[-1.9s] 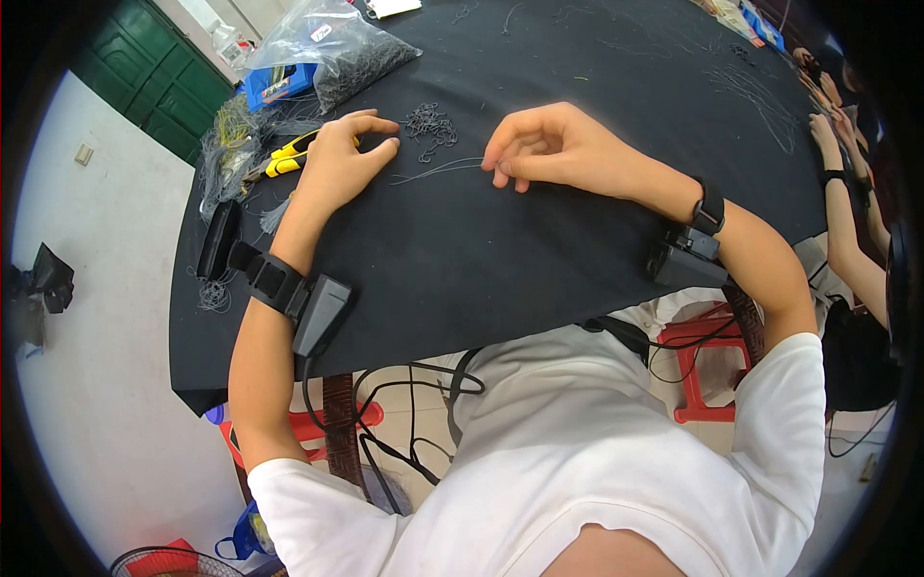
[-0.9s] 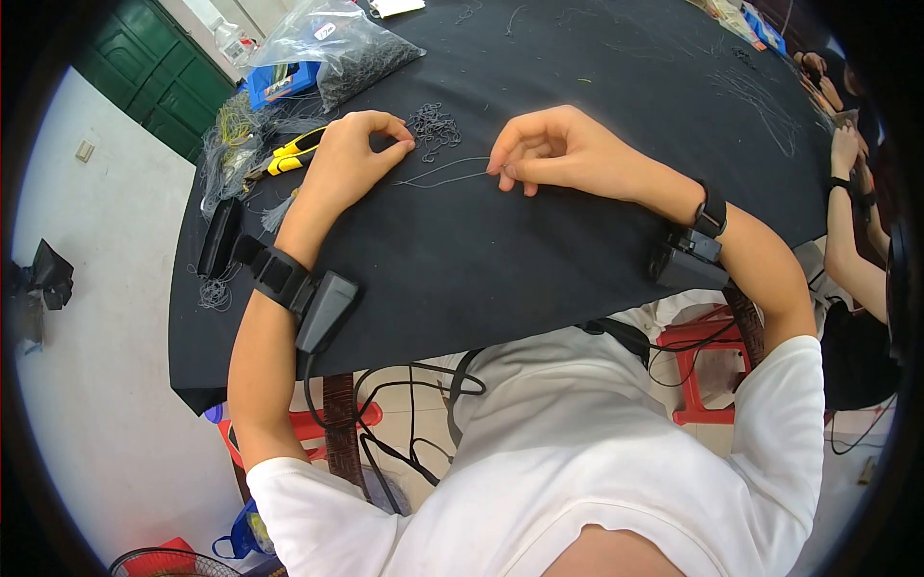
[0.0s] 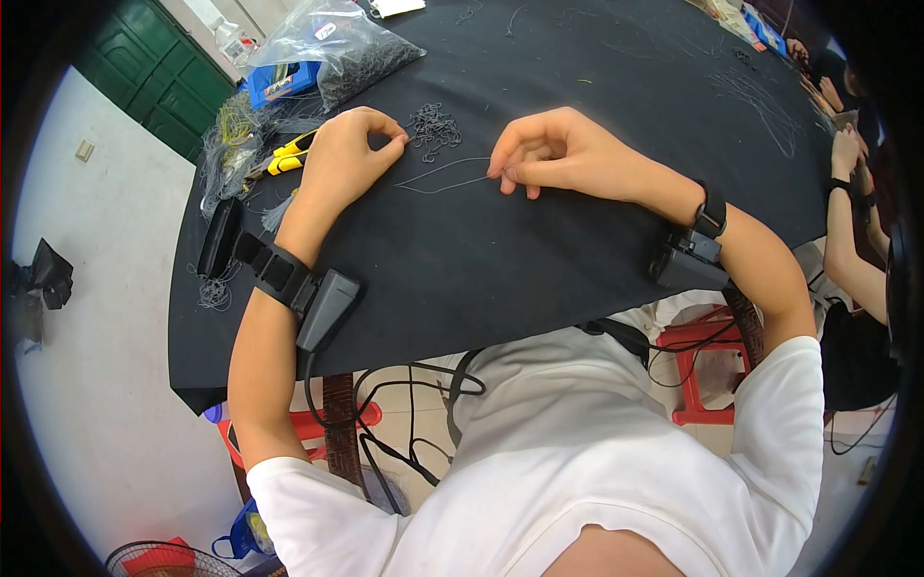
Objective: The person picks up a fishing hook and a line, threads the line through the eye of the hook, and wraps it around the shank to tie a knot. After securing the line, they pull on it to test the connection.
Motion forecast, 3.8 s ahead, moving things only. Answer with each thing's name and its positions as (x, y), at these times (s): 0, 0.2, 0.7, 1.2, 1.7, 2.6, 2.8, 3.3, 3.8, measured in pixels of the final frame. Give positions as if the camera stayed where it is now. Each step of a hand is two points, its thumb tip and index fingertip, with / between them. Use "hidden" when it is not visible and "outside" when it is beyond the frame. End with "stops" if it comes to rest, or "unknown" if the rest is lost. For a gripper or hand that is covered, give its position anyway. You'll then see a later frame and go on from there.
thin gray fishing line: (440, 169) (442, 169) (451, 165) (447, 217) (449, 214) (454, 214) stops
small dark fishing hook: (409, 138) (403, 126) (458, 128) (480, 146) (485, 159) (486, 166) (489, 172) stops
left hand: (396, 138)/(391, 133) (397, 126)/(392, 122) (444, 129)/(450, 121) (462, 153)/(469, 144) (468, 164)/(475, 157) (468, 172)/(475, 165) (471, 175)/(478, 169) (480, 180)/(484, 172) (479, 182)/(480, 176)

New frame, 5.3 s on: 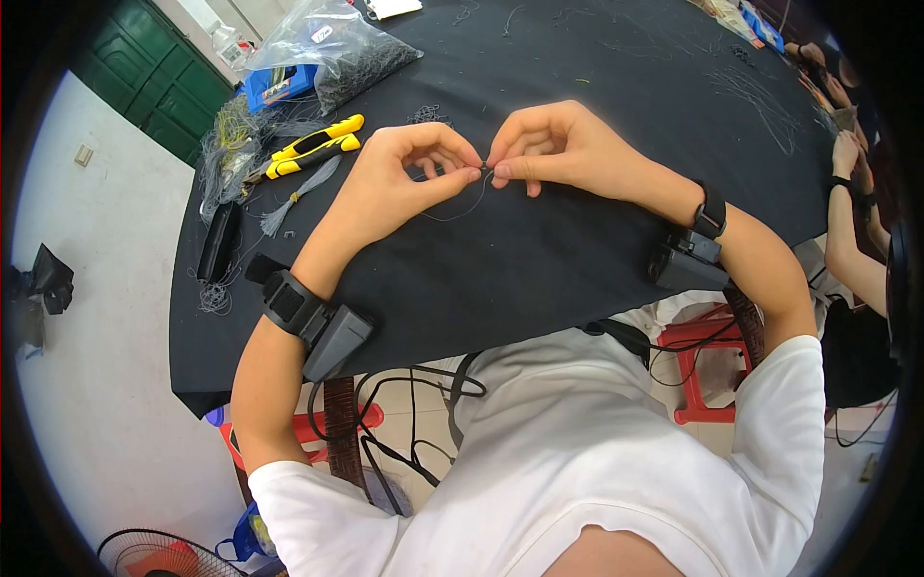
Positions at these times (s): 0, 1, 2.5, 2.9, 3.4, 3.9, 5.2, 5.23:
thin gray fishing line: (455, 218) (455, 222) (454, 221) (452, 214) (453, 212) (454, 208) (491, 160) (491, 160)
small dark fishing hook: (484, 170) (484, 174) (486, 169) (486, 157) (489, 160) (489, 151) stops
left hand: (471, 174)/(474, 166) (470, 174)/(476, 168) (471, 170)/(476, 159) (469, 159)/(478, 149) (466, 155)/(479, 148) (465, 149)/(472, 137) (479, 149)/(484, 142) (479, 148)/(484, 142)
right hand: (504, 169)/(495, 168) (505, 176)/(493, 174) (506, 175)/(495, 175) (505, 158)/(499, 158) (505, 155)/(499, 154) stops

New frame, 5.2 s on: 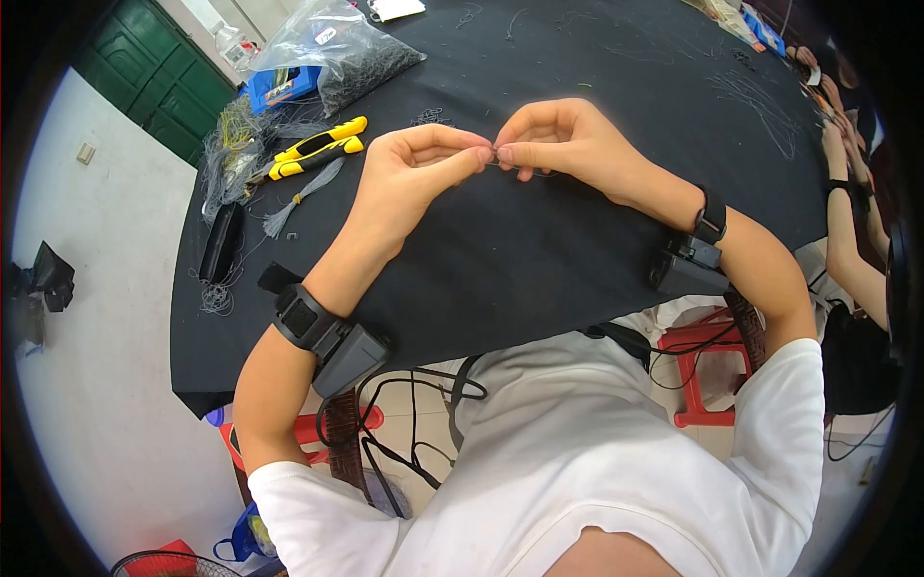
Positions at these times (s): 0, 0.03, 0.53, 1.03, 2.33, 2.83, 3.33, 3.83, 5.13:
small dark fishing hook: (494, 151) (494, 152) (494, 152) (497, 150) hidden hidden hidden (496, 152) (551, 176)
left hand: (482, 154)/(487, 146) (482, 153)/(487, 146) (485, 153)/(489, 147) (486, 151)/(490, 151) (487, 156)/(488, 149) (488, 156)/(491, 147) (489, 154)/(492, 150) (486, 152)/(489, 147) (520, 168)/(538, 158)
right hand: (508, 154)/(498, 154) (508, 154)/(498, 154) (503, 151)/(500, 155) (505, 152)/(502, 155) (506, 158)/(502, 157) (504, 156)/(506, 158) (506, 157)/(503, 156) (506, 156)/(504, 156) (499, 226)/(485, 233)

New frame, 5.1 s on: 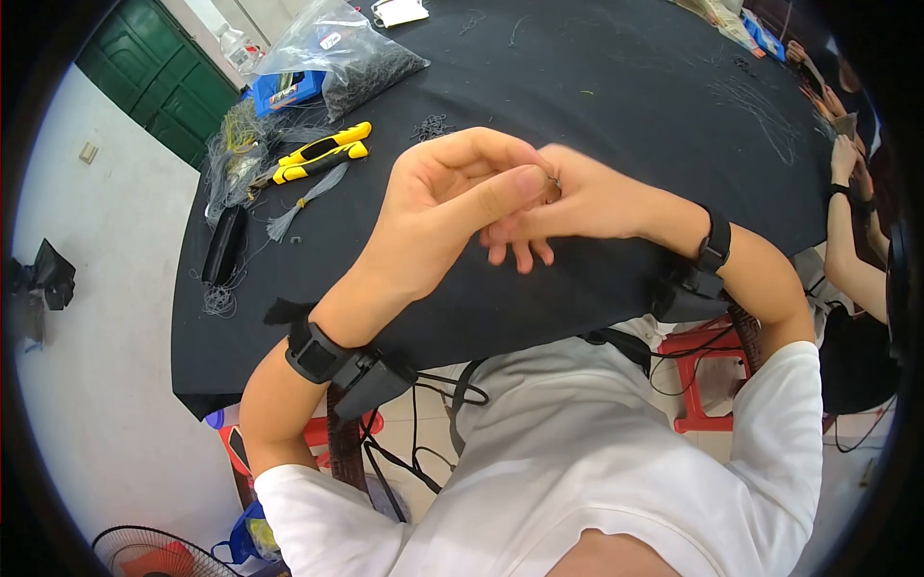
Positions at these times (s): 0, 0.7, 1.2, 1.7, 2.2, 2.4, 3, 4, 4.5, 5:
thin gray fishing line: hidden (533, 139) (551, 133) (547, 164) (500, 167) (510, 173) (508, 185) (505, 193) (495, 215) (489, 211)
small dark fishing hook: (554, 183) (548, 215) (550, 229) (530, 194) (496, 157) hidden hidden hidden (501, 169) (500, 171)
left hand: (524, 175)/(542, 165) (537, 206)/(542, 201) (544, 220)/(544, 217) (515, 192)/(517, 185) (480, 153)/(484, 143) (484, 158)/(485, 146) (492, 165)/(496, 151) (483, 162)/(483, 152) (491, 160)/(488, 150) (479, 147)/(474, 138)
right hand: (503, 232)/(488, 238) (556, 90)/(551, 69) (592, 59)/(568, 62) (581, 63)/(555, 62) (512, 158)/(505, 166) (512, 155)/(506, 164) (514, 161)/(505, 169) (519, 148)/(508, 152) (510, 170)/(504, 175) (511, 174)/(508, 177)

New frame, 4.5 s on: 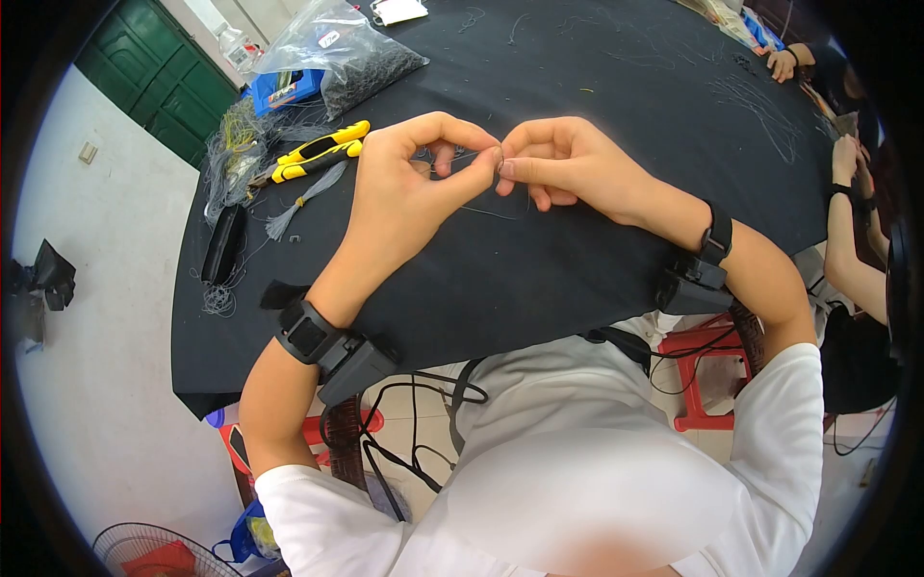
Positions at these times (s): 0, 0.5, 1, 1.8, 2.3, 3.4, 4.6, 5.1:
thin gray fishing line: (494, 213) (487, 210) (499, 164) (503, 174) (505, 166) (480, 218) (491, 169) (485, 172)
small dark fishing hook: (500, 167) (499, 169) (500, 144) (500, 150) hidden (501, 164) (514, 135) (507, 155)
left hand: (489, 159)/(486, 149) (477, 145)/(472, 136) (483, 152)/(479, 141) (487, 158)/(484, 147) (489, 161)/(486, 149) (494, 144)/(496, 133) (508, 176)/(509, 164) (504, 173)/(511, 161)
right hand: (509, 168)/(503, 173) (509, 173)/(507, 176) (521, 156)/(521, 149) (523, 156)/(519, 150) (524, 151)/(520, 146) (512, 164)/(511, 175) (532, 140)/(532, 130) (518, 158)/(514, 160)

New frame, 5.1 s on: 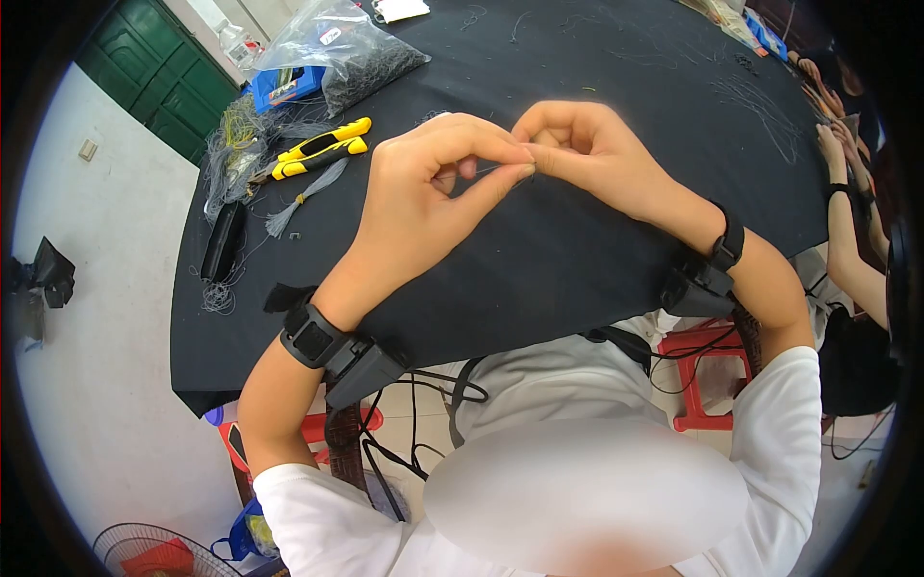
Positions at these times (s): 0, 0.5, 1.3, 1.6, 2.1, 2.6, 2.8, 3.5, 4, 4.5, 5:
thin gray fishing line: (488, 169) (494, 210) (521, 152) (484, 169) (491, 209) (513, 144) (518, 146) (493, 196) (519, 147) (528, 150) (493, 195)
small dark fishing hook: (510, 152) (504, 171) (518, 138) (513, 151) (506, 171) (515, 140) (516, 134) (508, 169) (514, 152) (521, 133) (511, 168)
left hand: (507, 170)/(514, 158) (487, 139)/(487, 127) (511, 178)/(509, 167) (507, 172)/(510, 164) (490, 144)/(488, 134) (499, 157)/(496, 150) (510, 169)/(506, 164) (496, 149)/(495, 142) (507, 160)/(506, 152) (510, 174)/(511, 164) (500, 153)/(502, 146)
right hand: (522, 155)/(517, 157) (511, 178)/(524, 181) (531, 140)/(539, 136) (523, 153)/(525, 156) (512, 177)/(523, 181) (530, 148)/(540, 142) (530, 137)/(539, 132) (512, 174)/(522, 178) (534, 154)/(541, 147) (534, 137)/(541, 131) (513, 174)/(521, 173)

